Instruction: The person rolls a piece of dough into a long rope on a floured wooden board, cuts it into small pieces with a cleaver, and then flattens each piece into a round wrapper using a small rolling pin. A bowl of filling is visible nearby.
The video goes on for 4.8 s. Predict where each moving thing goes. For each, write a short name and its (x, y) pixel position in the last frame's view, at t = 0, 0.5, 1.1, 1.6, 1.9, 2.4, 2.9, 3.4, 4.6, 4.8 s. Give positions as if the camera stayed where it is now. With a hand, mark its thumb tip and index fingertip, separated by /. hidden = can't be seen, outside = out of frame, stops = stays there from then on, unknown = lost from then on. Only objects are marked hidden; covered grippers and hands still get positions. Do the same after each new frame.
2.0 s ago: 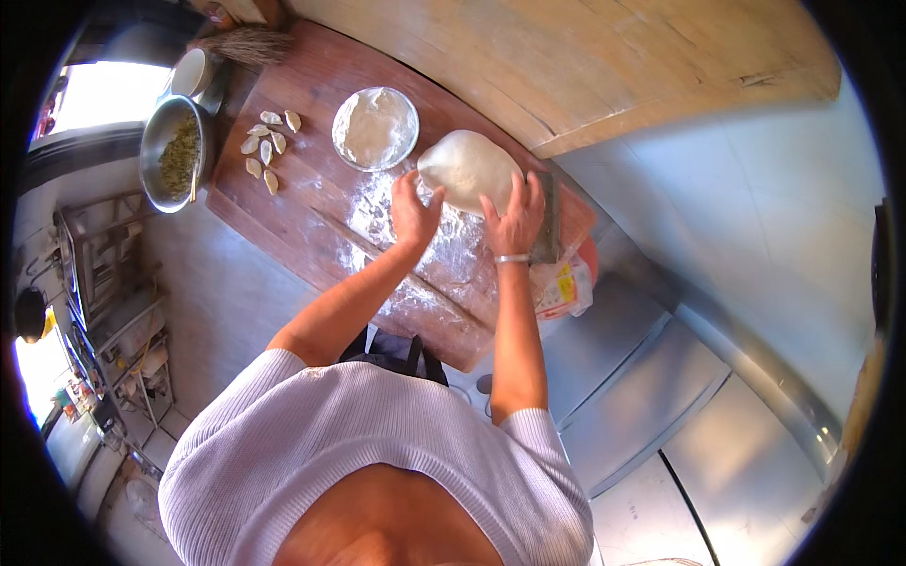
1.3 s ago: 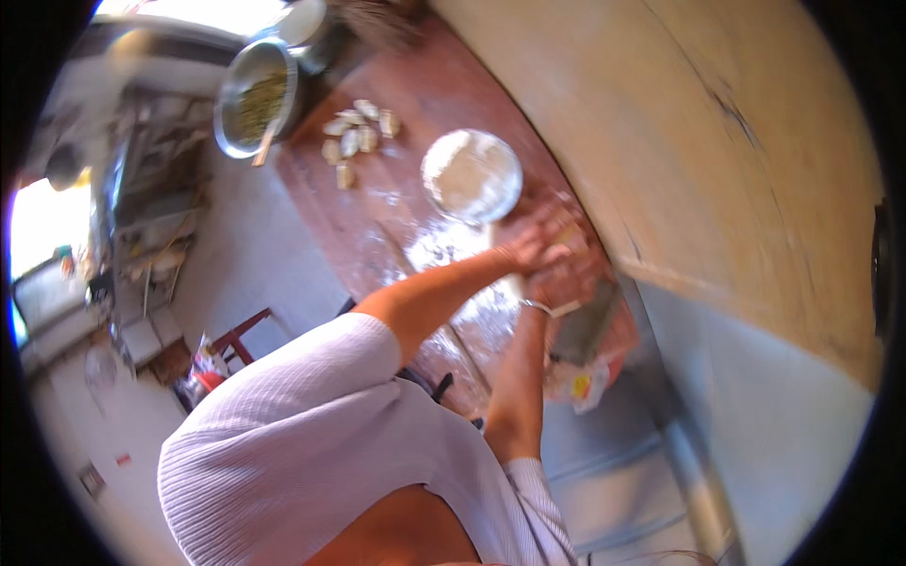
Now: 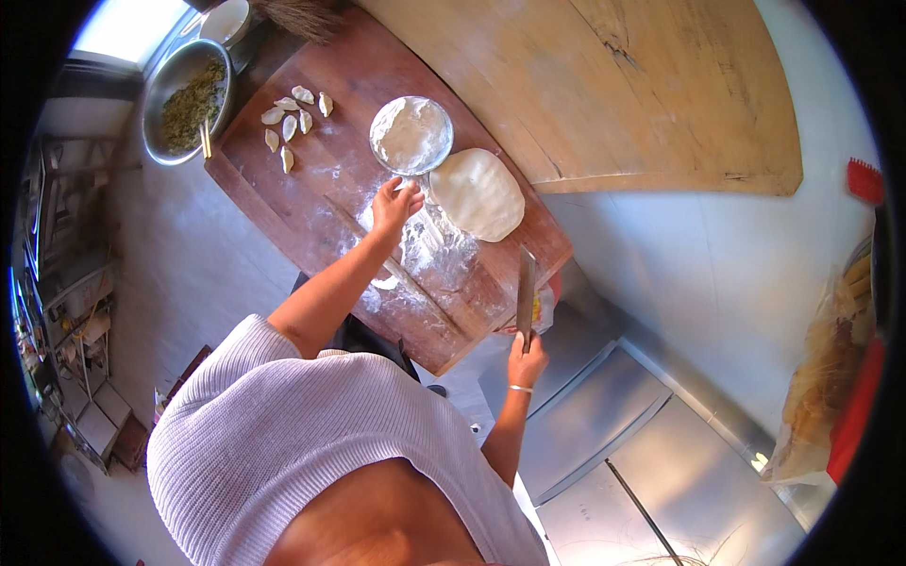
long strip of dough: hidden hidden hidden (448, 210) (445, 231) (443, 221) (441, 219) (447, 223) (443, 235) (461, 255)
metal cleaver: (527, 293) (478, 201) (461, 199) (447, 186) (439, 185) (491, 223) (487, 224) (475, 217) (534, 255) (534, 255)
small bowl of flour: (411, 136) (395, 102) stops
left hand: (412, 184)/(404, 179) (415, 136)/(418, 138) (440, 193)/(427, 186) (440, 210)/(431, 209) (428, 247)/(423, 238) (412, 230)/(410, 219) (413, 224)/(408, 217) (425, 232)/(419, 216) (429, 242)/(426, 226) (464, 267)/(462, 243)
right hand: (518, 332)/(527, 327) (509, 245)/(513, 238) (490, 238)/(498, 237) (475, 225)/(483, 222) (474, 222)/(481, 219) (525, 260)/(533, 258) (528, 257)/(535, 256) (516, 246)/(519, 242) (407, 300)/(419, 285) (408, 278)/(413, 266)

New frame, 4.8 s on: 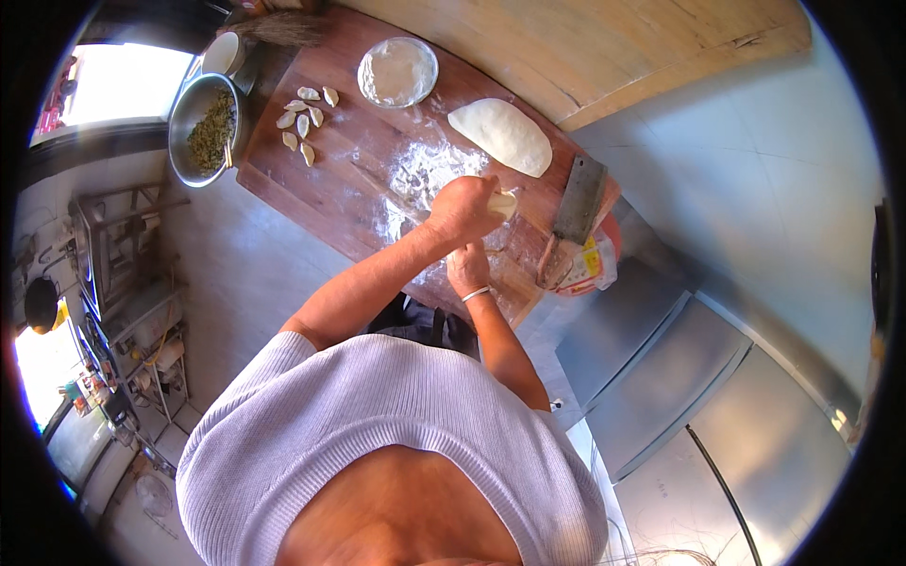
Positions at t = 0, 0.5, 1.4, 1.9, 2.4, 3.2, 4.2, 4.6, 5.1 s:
long strip of dough: (493, 205) (478, 198) (405, 257) (420, 235) (422, 236) (424, 244) (425, 226) (419, 231) (435, 214)
thin wooden rolling pin: (432, 231) (509, 181) (503, 164) stops
left hand: (497, 217)/(492, 193) (477, 218)/(480, 187) (364, 241)/(377, 225) (430, 239)/(430, 197) (414, 229)/(418, 190) (407, 277)/(428, 240) (393, 244)/(409, 209) (381, 246)/(392, 204) (393, 218)/(384, 182)
right hand: (454, 246)/(457, 232) (500, 200)/(517, 171) (454, 282)/(456, 263) (434, 228)/(449, 203) (428, 248)/(458, 215) (423, 281)/(449, 250) (415, 261)/(438, 227) (428, 278)/(461, 248) (425, 223)/(439, 202)

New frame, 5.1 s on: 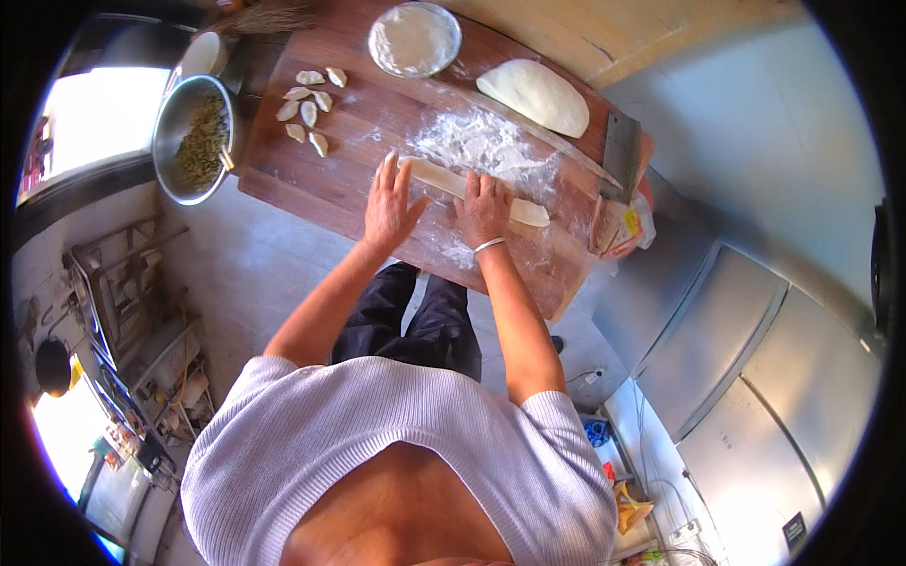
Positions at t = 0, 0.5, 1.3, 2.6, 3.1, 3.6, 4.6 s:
long strip of dough: (469, 190) (457, 170) (439, 75) (539, 178) (478, 220) (430, 231) (549, 285)
left hand: (425, 201)/(410, 162) (496, 170)/(502, 174) (471, 106)/(439, 99) (626, 343)/(597, 277) (534, 305)/(543, 288) (110, 441)/(334, 415) (701, 369)/(641, 360)
right hand: (459, 201)/(472, 176) (482, 191)/(478, 173) (448, 169)/(451, 150) (490, 212)/(502, 197) (486, 221)/(502, 216) (492, 228)/(507, 226) (466, 264)/(514, 193)

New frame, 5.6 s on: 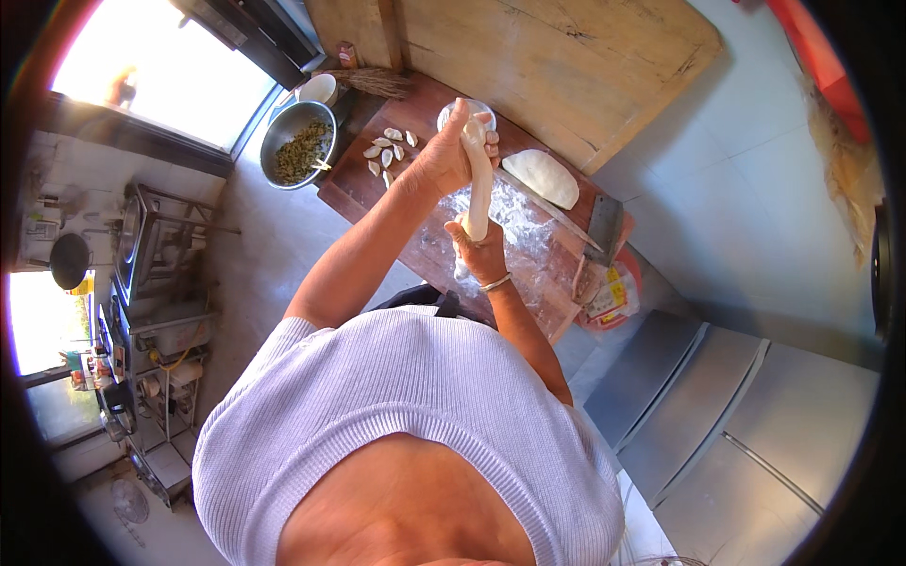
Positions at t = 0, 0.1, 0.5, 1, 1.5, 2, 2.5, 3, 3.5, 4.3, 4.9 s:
long strip of dough: (480, 191) (484, 192) (496, 213) (510, 227) (499, 206) (459, 243) (452, 258) (434, 246) (425, 243) (461, 256) (470, 260)
left hand: (452, 99)/(493, 120) (458, 104)/(491, 127) (502, 226)/(500, 221) (502, 252)/(491, 248) (473, 249)/(461, 243) (395, 280)/(390, 267) (361, 279)/(358, 259) (332, 245)/(331, 222) (317, 218)/(322, 191) (386, 219)/(388, 208) (488, 285)/(500, 253)
right hand: (447, 227)/(453, 227) (448, 228)/(452, 225) (509, 182)/(502, 184) (558, 182)/(552, 198) (561, 154)/(560, 175) (560, 191)/(557, 210) (577, 234)/(569, 252) (572, 257)/(566, 268) (570, 278)/(561, 285) (556, 300)/(556, 304) (475, 298)/(508, 270)

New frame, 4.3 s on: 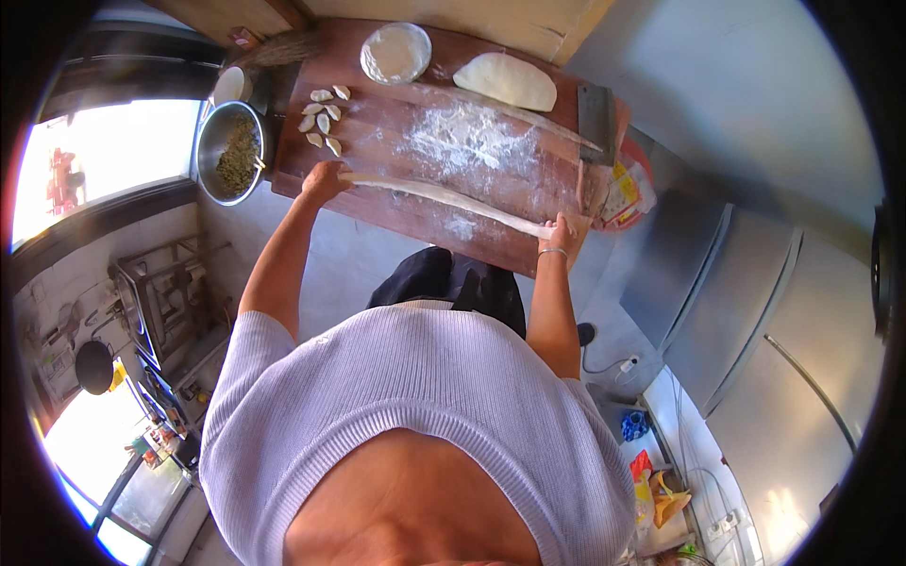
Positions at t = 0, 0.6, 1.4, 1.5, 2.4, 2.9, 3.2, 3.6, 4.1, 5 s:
long strip of dough: (443, 195) (454, 198) (450, 225) (451, 223) (474, 204) (434, 202) (435, 213) (446, 213) (447, 197) (444, 208)
left hand: (348, 187)/(347, 174) (482, 219)/(483, 181) (429, 221)/(438, 195) (423, 224)/(433, 202) (444, 202)/(433, 199) (396, 207)/(382, 193) (364, 208)/(356, 198) (364, 200)/(347, 192) (430, 219)/(431, 184) (424, 243)/(430, 199)
right hand: (562, 211)/(563, 215) (472, 236)/(499, 197) (502, 268)/(533, 234) (503, 273)/(533, 238) (424, 205)/(438, 172) (486, 219)/(499, 212) (517, 237)/(530, 231) (535, 246)/(549, 243) (478, 247)/(504, 214) (493, 266)/(518, 229)

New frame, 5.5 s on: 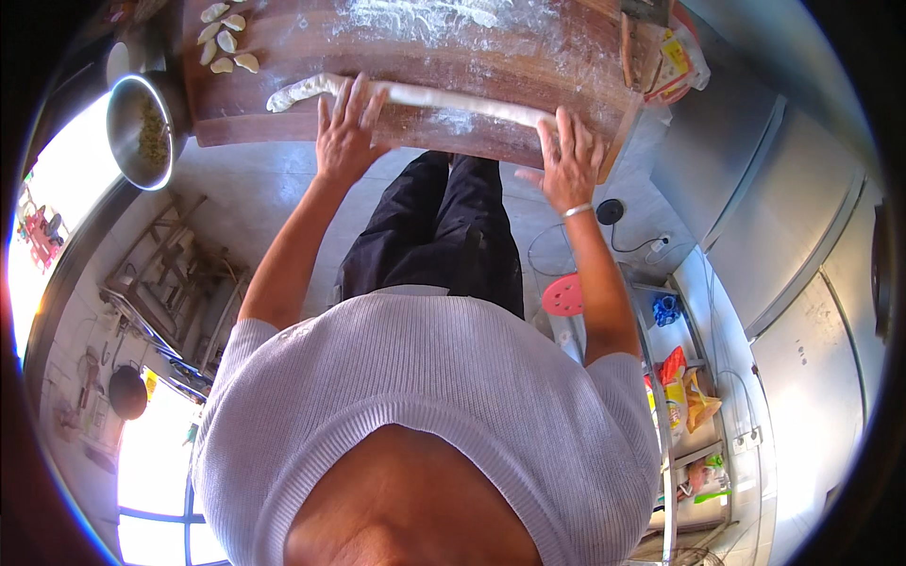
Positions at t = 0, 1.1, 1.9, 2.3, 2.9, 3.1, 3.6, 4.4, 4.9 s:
long strip of dough: (425, 96) (417, 73) (427, 82) (435, 88) (447, 88) (439, 87) (438, 88) (435, 93) (423, 90)
left hand: (388, 143)/(380, 88) (501, 101)/(499, 95) (495, 111)/(495, 107) (549, 145)/(540, 126) (427, 99)/(420, 83) (399, 93)/(399, 83) (428, 100)/(426, 85) (385, 93)/(382, 86) (339, 102)/(327, 87)
right hand: (516, 173)/(544, 120) (508, 112)/(522, 100) (559, 132)/(575, 126) (579, 127)/(584, 140) (584, 135)/(600, 132) (581, 131)/(599, 129) (444, 122)/(446, 59) (394, 106)/(406, 72) (466, 102)/(484, 90)

